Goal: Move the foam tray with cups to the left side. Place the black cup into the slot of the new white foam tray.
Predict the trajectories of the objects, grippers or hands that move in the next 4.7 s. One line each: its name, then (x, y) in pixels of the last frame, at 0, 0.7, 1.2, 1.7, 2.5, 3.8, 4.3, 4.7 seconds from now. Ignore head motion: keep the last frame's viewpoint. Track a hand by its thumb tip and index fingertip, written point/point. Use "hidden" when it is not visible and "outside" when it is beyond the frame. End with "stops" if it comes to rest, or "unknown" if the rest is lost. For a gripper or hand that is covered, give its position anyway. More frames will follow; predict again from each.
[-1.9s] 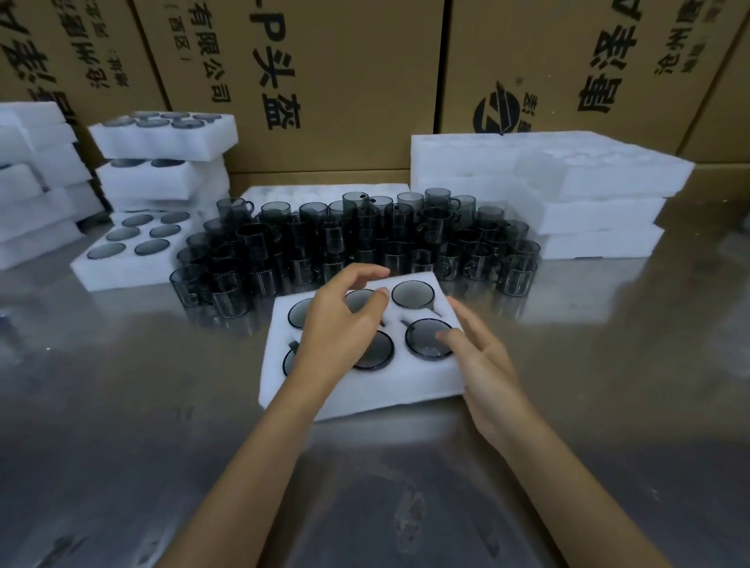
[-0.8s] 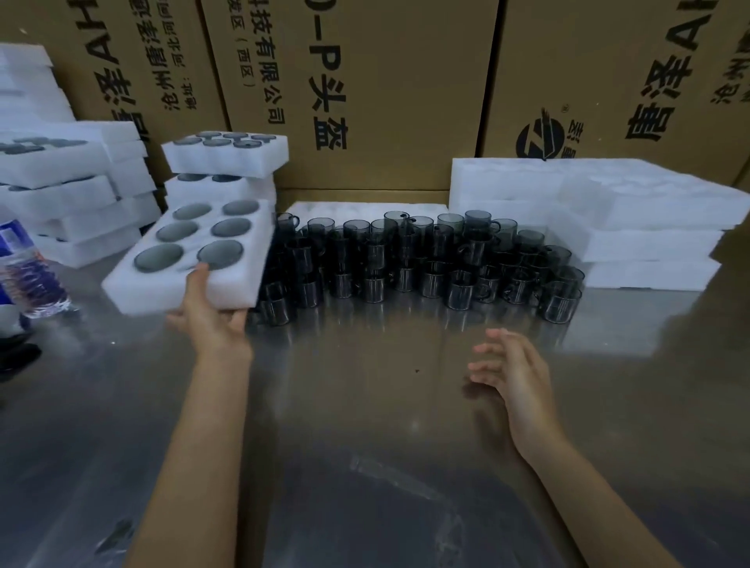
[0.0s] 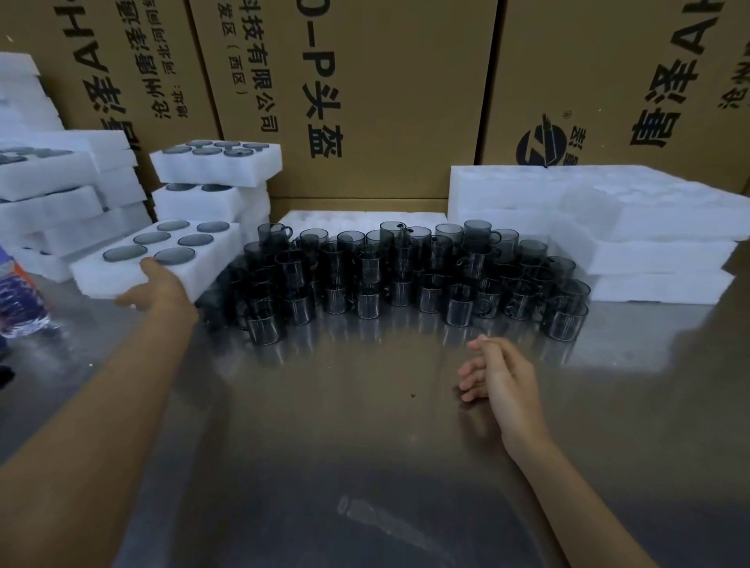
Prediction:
white six-slot foam tray: (662, 208) (662, 208) (662, 208) (662, 208) (662, 208) (523, 355) (493, 399) (494, 403)
right hand: (481, 340)/(464, 350) (476, 338)/(459, 352) (474, 339)/(458, 355) (479, 349)/(461, 357) (574, 269)/(591, 242) (446, 388)/(455, 362) (548, 318)/(546, 309) (561, 329)/(566, 326)

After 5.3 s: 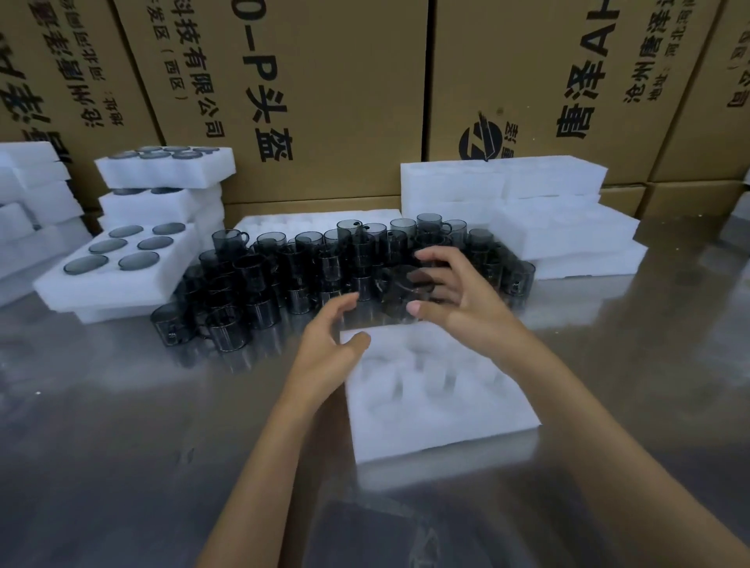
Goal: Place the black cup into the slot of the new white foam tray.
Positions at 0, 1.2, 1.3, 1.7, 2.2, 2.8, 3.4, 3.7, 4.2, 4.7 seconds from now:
white six-slot foam tray: (436, 389) (436, 389) (436, 389) (436, 389) (443, 382) (383, 380) (408, 389) (415, 392) stops
smoky black glass cup: (404, 290) (379, 337) (378, 336) (373, 345) (376, 348) (364, 353) stops
smoky black glass cup: (230, 328) (230, 328) (230, 328) (230, 328) (230, 328) (234, 331) (238, 335) (275, 311) (429, 310) (407, 331)
left hand: (362, 337)/(363, 296) (376, 360)/(366, 303) (376, 360)/(372, 301) (367, 367)/(368, 311) (368, 372)/(379, 332) (285, 326)/(289, 300) (252, 347)/(239, 334) (305, 316)/(275, 298) (437, 342)/(420, 279) (416, 353)/(397, 322)
right hand: (408, 309)/(412, 264) (387, 351)/(371, 305) (386, 351)/(373, 302) (378, 352)/(374, 312) (380, 346)/(373, 321) (400, 343)/(397, 321) (416, 356)/(421, 319) (421, 343)/(421, 317) (435, 296)/(426, 287) (421, 311)/(402, 319)

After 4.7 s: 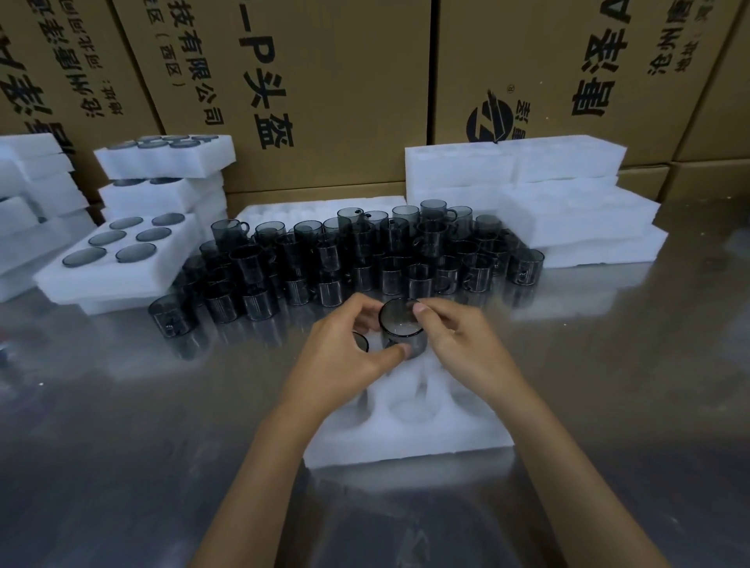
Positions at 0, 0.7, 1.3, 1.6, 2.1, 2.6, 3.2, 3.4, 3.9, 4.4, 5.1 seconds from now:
smoky black glass cup: (402, 326) (400, 334) (393, 337) (393, 342) (398, 344) (405, 345) stops
smoky black glass cup: (420, 281) (420, 281) (420, 281) (420, 281) (420, 281) (416, 294) (383, 270) (390, 290) (429, 303) (453, 325) (456, 333)
left hand: (411, 349)/(392, 316) (408, 347)/(396, 301) (399, 348)/(392, 305) (400, 353)/(395, 316) (388, 340)/(396, 317) (388, 340)/(395, 316) (378, 304)/(360, 259) (379, 319)/(365, 273) (422, 335)/(413, 272) (432, 343)/(433, 284) (432, 332)/(436, 292)
right hand: (417, 304)/(398, 312) (413, 316)/(397, 292) (403, 328)/(393, 301) (400, 334)/(394, 310) (400, 309)/(385, 332) (429, 297)/(422, 292) (383, 296)/(386, 293) (382, 314)/(415, 283) (455, 280)/(448, 289) (475, 304)/(462, 311) (472, 309)/(469, 333)

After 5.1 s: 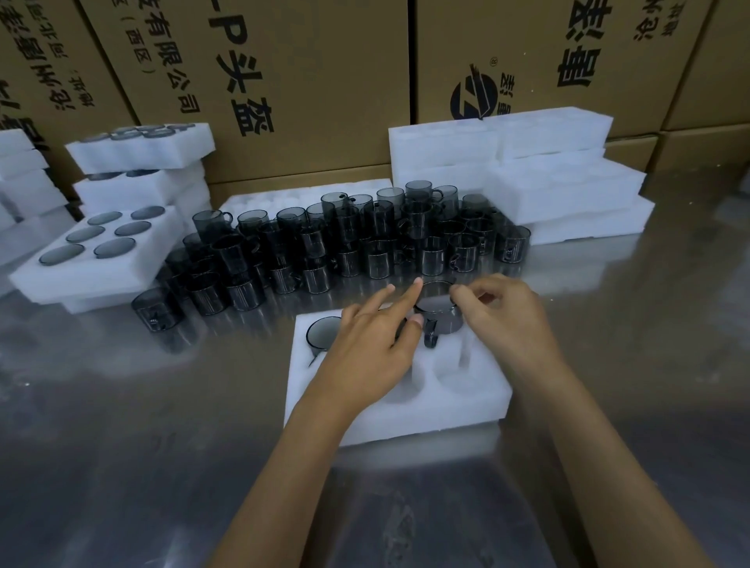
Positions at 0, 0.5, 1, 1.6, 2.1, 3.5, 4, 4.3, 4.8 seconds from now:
smoky black glass cup: (464, 254) (464, 254) (464, 254) (471, 260) (488, 289) (406, 272) (410, 275) (440, 306) (464, 336)
left hand: (414, 312)/(418, 272) (437, 328)/(425, 288) (425, 321)/(426, 296) (420, 320)/(426, 293) (418, 317)/(412, 279) (400, 303)/(384, 254) (422, 310)/(395, 251) (458, 331)/(431, 282) (477, 364)/(449, 315)
right hand: (455, 288)/(452, 312) (449, 306)/(446, 288) (462, 301)/(456, 288) (469, 276)/(476, 256) (465, 296)/(501, 261) (444, 286)/(419, 255) (453, 275)/(430, 271) (463, 265)/(451, 265) (456, 289)/(474, 312)

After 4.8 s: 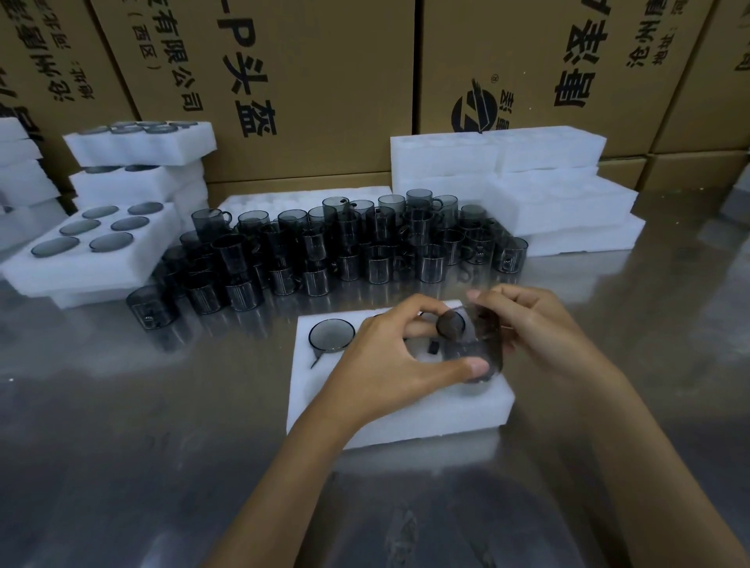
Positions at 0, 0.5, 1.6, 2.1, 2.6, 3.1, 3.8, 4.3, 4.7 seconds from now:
smoky black glass cup: (470, 341) (473, 357) (465, 361) (465, 371) stops
smoky black glass cup: (383, 225) (383, 225) (383, 225) (383, 225) (383, 225) (383, 225) (410, 220) (416, 224) (416, 270)
left hand: (485, 369)/(455, 320) (499, 391)/(473, 323) (482, 382)/(461, 334) (486, 391)/(463, 355) (469, 381)/(462, 354) (396, 299)/(417, 286) (416, 228)/(416, 208) (422, 227)/(421, 224) (419, 287)/(419, 271)
right hand: (461, 295)/(478, 319) (456, 306)/(470, 329) (445, 316)/(458, 316) (452, 325)/(441, 307) (466, 360)/(443, 309) (485, 310)/(476, 310) (482, 307)/(472, 306) (483, 308)/(471, 309) (470, 282)/(463, 271)

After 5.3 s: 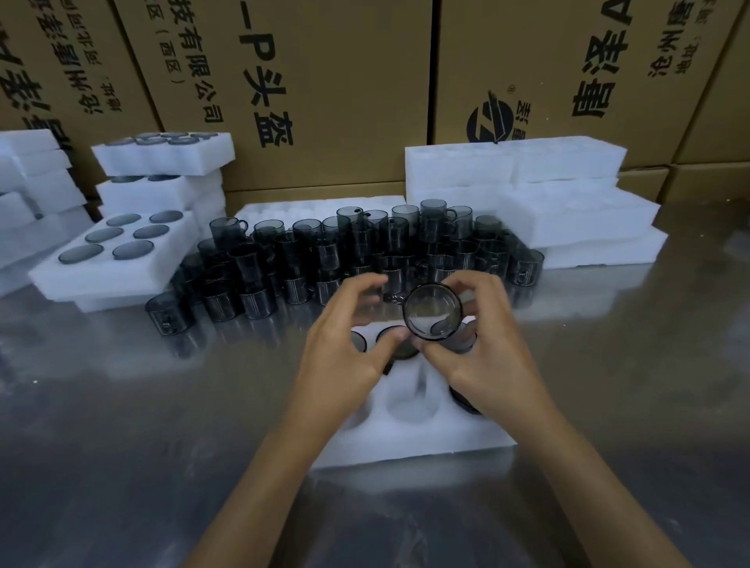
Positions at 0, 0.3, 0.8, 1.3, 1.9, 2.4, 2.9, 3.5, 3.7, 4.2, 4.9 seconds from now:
smoky black glass cup: (431, 312) (438, 321) (408, 336) (411, 381) (409, 388) (410, 388) (413, 390) stops
left hand: (405, 330)/(391, 282) (397, 336)/(411, 293) (415, 366)/(411, 299) (407, 404)/(425, 342) (415, 392)/(404, 315) (417, 392)/(391, 328) (424, 394)/(417, 336) (403, 373)/(380, 315) (399, 372)/(379, 311) (379, 334)/(352, 290) (268, 296)/(226, 265)
right hand: (413, 339)/(441, 287) (400, 344)/(435, 273) (451, 329)/(419, 277) (427, 342)/(426, 346) (421, 356)/(424, 309) (421, 354)/(435, 298) (431, 365)/(428, 308) (433, 381)/(424, 311) (425, 380)/(428, 305) (459, 316)/(464, 286) (487, 317)/(478, 315)

